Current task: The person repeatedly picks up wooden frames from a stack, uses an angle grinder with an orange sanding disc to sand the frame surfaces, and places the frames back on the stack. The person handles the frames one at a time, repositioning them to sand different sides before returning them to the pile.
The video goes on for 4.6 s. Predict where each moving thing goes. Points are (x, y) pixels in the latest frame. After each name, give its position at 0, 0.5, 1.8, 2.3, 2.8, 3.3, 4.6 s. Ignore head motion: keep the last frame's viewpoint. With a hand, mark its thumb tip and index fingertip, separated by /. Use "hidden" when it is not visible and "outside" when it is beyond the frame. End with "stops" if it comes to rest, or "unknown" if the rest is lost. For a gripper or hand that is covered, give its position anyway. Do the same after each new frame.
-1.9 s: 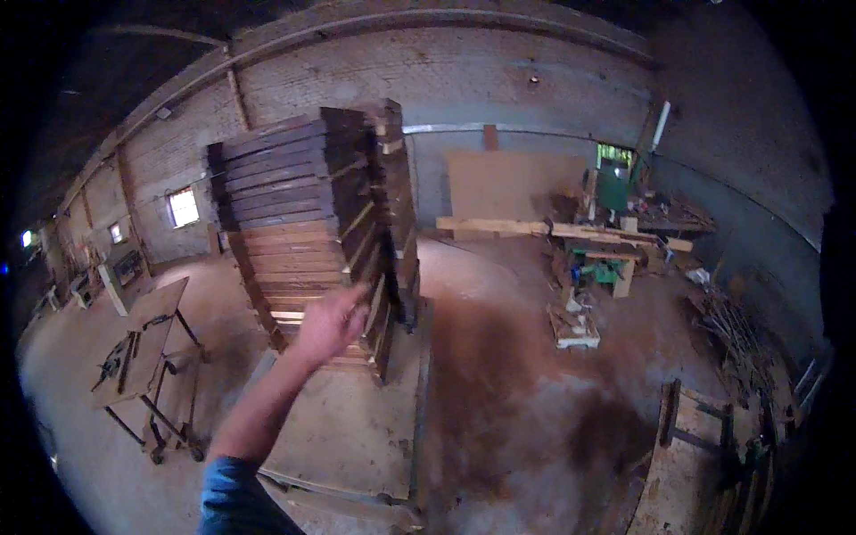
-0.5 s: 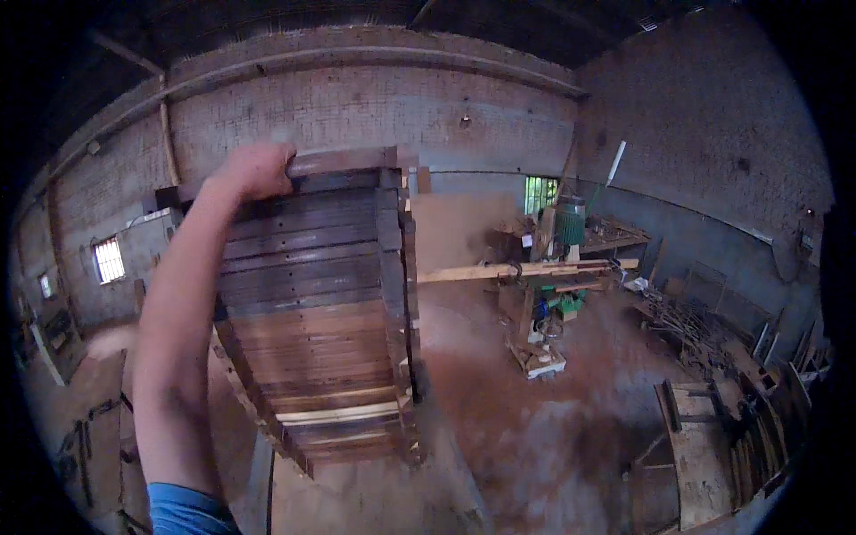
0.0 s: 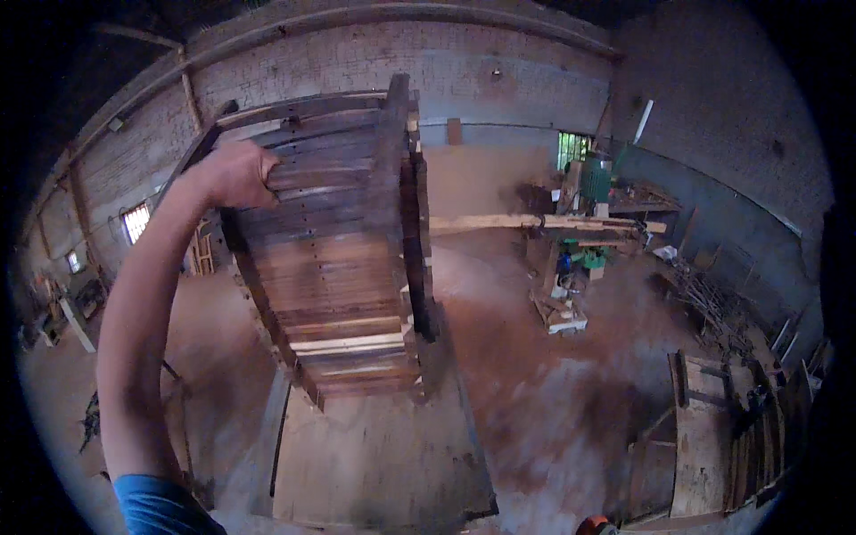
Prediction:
angle grinder with orange disc: (597, 527) outside outside (466, 494) (467, 475) (440, 476) (356, 532)
dark wooden frame: (294, 150) (364, 448) (380, 487) (378, 491) (377, 492) (362, 489) (359, 492)
left hand: (264, 204)/(267, 181) (349, 491)/(350, 486) outside/(309, 519) outside outside outside outside
right hand: outside outside outside (453, 503)/(467, 501) (453, 477)/(469, 478) (427, 483)/(440, 481) outside/(363, 534)

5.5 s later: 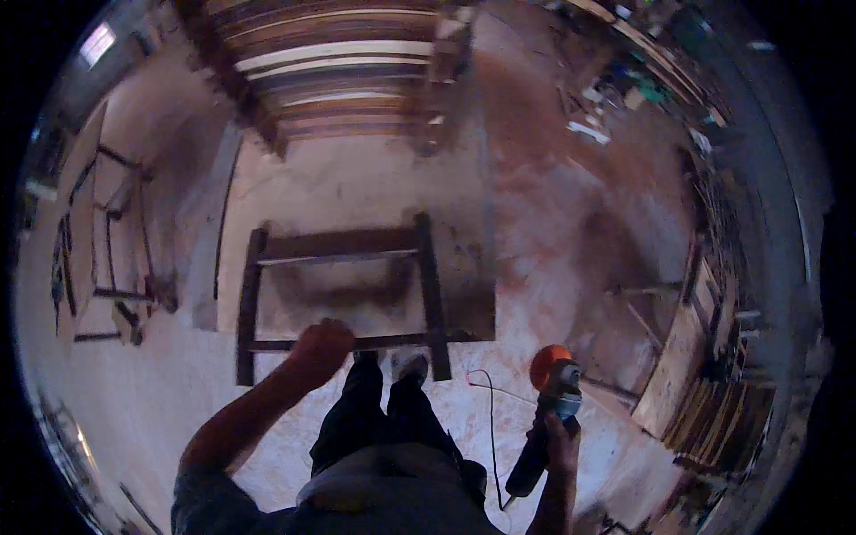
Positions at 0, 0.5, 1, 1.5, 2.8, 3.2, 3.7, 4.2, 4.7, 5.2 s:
angle grinder with orange disc: (552, 408) (545, 413) (506, 395) (459, 373) (360, 274) (315, 257) (323, 319) (328, 343) (405, 340) (529, 432)
dark wooden frame: (341, 294) (327, 231) (351, 277) stops
left hand: (340, 348)/(340, 344) (319, 214)/(338, 191) (355, 245)/(355, 227) (336, 412)/(337, 412) (280, 397)/(286, 399) (292, 449)/(299, 451) (294, 436)/(300, 435) (292, 437)/(296, 436) (256, 359)/(254, 343) (280, 273)/(269, 266)
right hand: (550, 415)/(545, 412) (537, 421)/(535, 417) (492, 410)/(498, 398) (445, 394)/(466, 383) (350, 288)/(363, 280) (301, 269)/(320, 264) (316, 345)/(328, 324) (319, 371)/(336, 346) (391, 360)/(409, 343) (522, 437)/(518, 437)

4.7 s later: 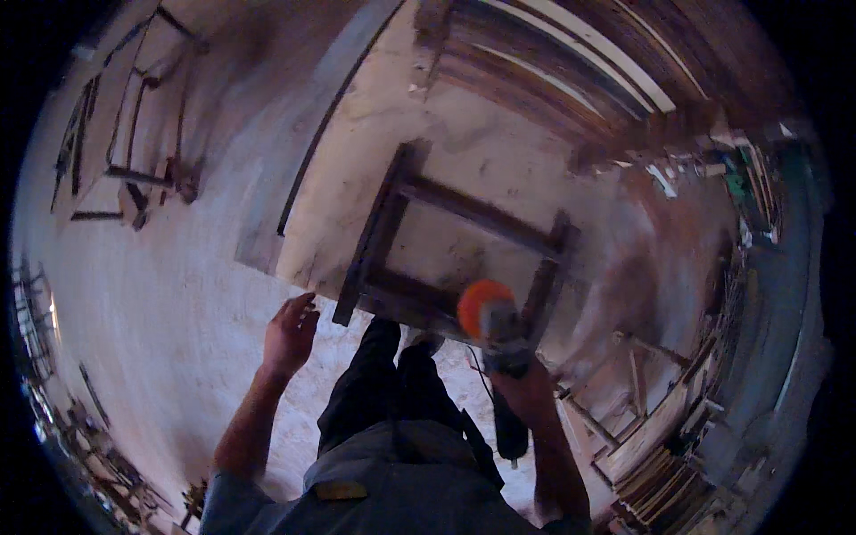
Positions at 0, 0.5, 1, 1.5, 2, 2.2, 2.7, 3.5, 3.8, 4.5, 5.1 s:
angle grinder with orange disc: (504, 354) (556, 454) (532, 483) (510, 502) (521, 511) (545, 509) (580, 506) (587, 485) hidden hidden hidden
dark wooden frame: (457, 257) (443, 256) (433, 250) (591, 291) (690, 371) (697, 383) (694, 375) (701, 380) stops
left hand: (311, 317)/(312, 297) (366, 223)/(350, 208) (327, 203)/(322, 201) (546, 240)/(532, 244) (686, 340)/(686, 335) (698, 354)/(698, 351) (693, 347)/(689, 344) (650, 310)/(645, 294) (737, 295)/(741, 273) unknown
right hand: (488, 374)/(501, 356) (553, 458)/(544, 455) (531, 484)/(521, 480) (514, 500)/(503, 496) (521, 510)/(514, 505) (545, 510)/(538, 505) (581, 508)/(573, 505) (577, 492)/(567, 488) (580, 472)/(569, 467) (561, 451)/(548, 445) (549, 459)/(536, 452)

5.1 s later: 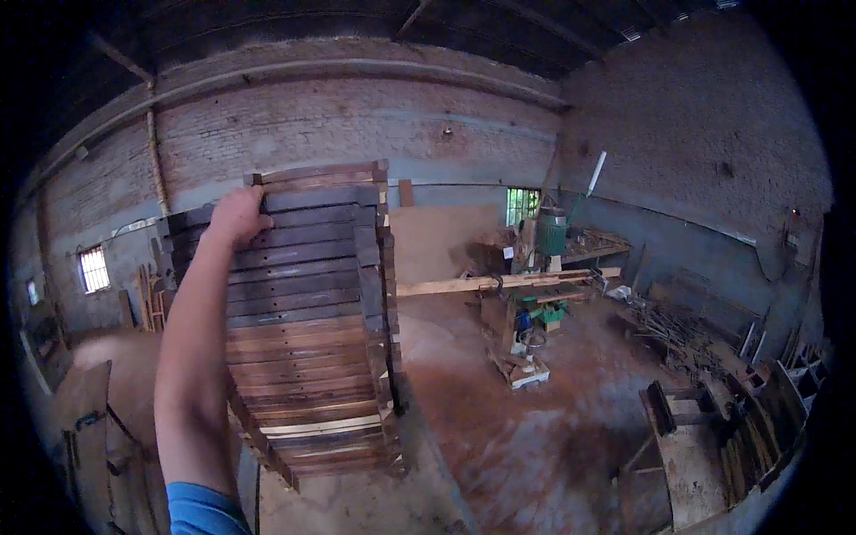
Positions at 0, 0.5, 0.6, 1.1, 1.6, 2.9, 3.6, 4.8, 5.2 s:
dark wooden frame: (274, 205) (281, 226) (290, 248) (340, 527) outside outside outside outside outside
left hand: (268, 222)/(258, 196) (247, 272)/(251, 251) (267, 333)/(265, 311) outside outside outside outside outside outside

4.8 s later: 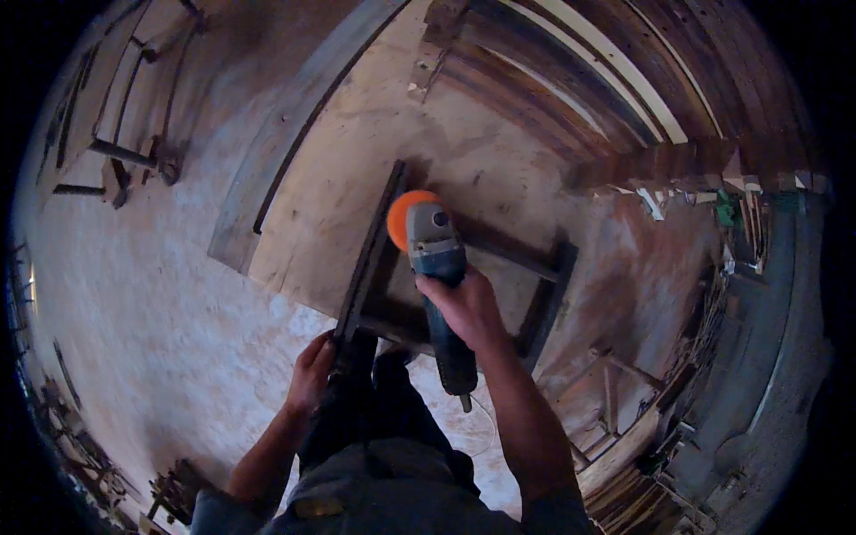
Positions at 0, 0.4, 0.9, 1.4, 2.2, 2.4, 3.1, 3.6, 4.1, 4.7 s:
angle grinder with orange disc: (440, 272) (444, 318) (412, 361) (429, 364) (567, 439) (564, 453) (549, 450) (515, 414) (534, 387) (561, 330)
dark wooden frame: (455, 288) (449, 282) (451, 285) (453, 283) (452, 272) (476, 283) (452, 270) (453, 279) (433, 277) (438, 279)
left hand: (329, 342)/(341, 335) (318, 336)/(335, 330) (318, 336)/(334, 329) (317, 333)/(334, 327) (433, 336)/(438, 320) (455, 337)/(460, 312) (456, 229)/(472, 215) (438, 272)/(454, 254) (307, 323)/(305, 293) (308, 319)/(303, 305)
right hand: (420, 284)/(432, 274) (426, 345)/(441, 325) (402, 394)/(422, 355) (418, 395)/(437, 362) (562, 454)/(562, 439) (560, 462)/(555, 452) (538, 460)/(538, 447) (500, 427)/(507, 416) (523, 393)/(527, 387) (550, 329)/(549, 330)

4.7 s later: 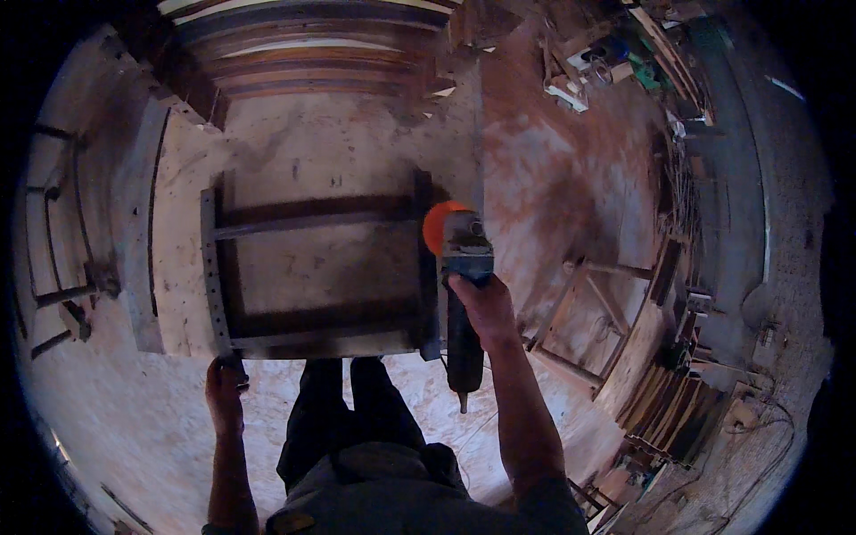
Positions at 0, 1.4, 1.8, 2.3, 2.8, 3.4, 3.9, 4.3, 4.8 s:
angle grinder with orange disc: (467, 274) (288, 277) (286, 367) (289, 367) (273, 358) (262, 251) (327, 248) (514, 389) (528, 439)
dark wooden frame: (324, 277) (294, 280) (291, 283) (287, 285) (290, 282) (287, 276) (291, 273) (321, 278) (314, 280)
left hand: (229, 366)/(227, 355) (245, 379)/(249, 363) (226, 375)/(246, 363) (227, 375)/(246, 363) (266, 393)/(250, 368) (245, 389)/(239, 375) (239, 360)/(238, 339) (231, 296)/(214, 281) (201, 279)/(192, 293)
right hand: (447, 279)/(457, 278) (267, 302)/(292, 287) (293, 403)/(297, 355) (293, 400)/(305, 355) (279, 386)/(289, 351) (247, 273)/(264, 251) (311, 275)/(331, 252) (506, 403)/(503, 393) (522, 441)/(512, 436)

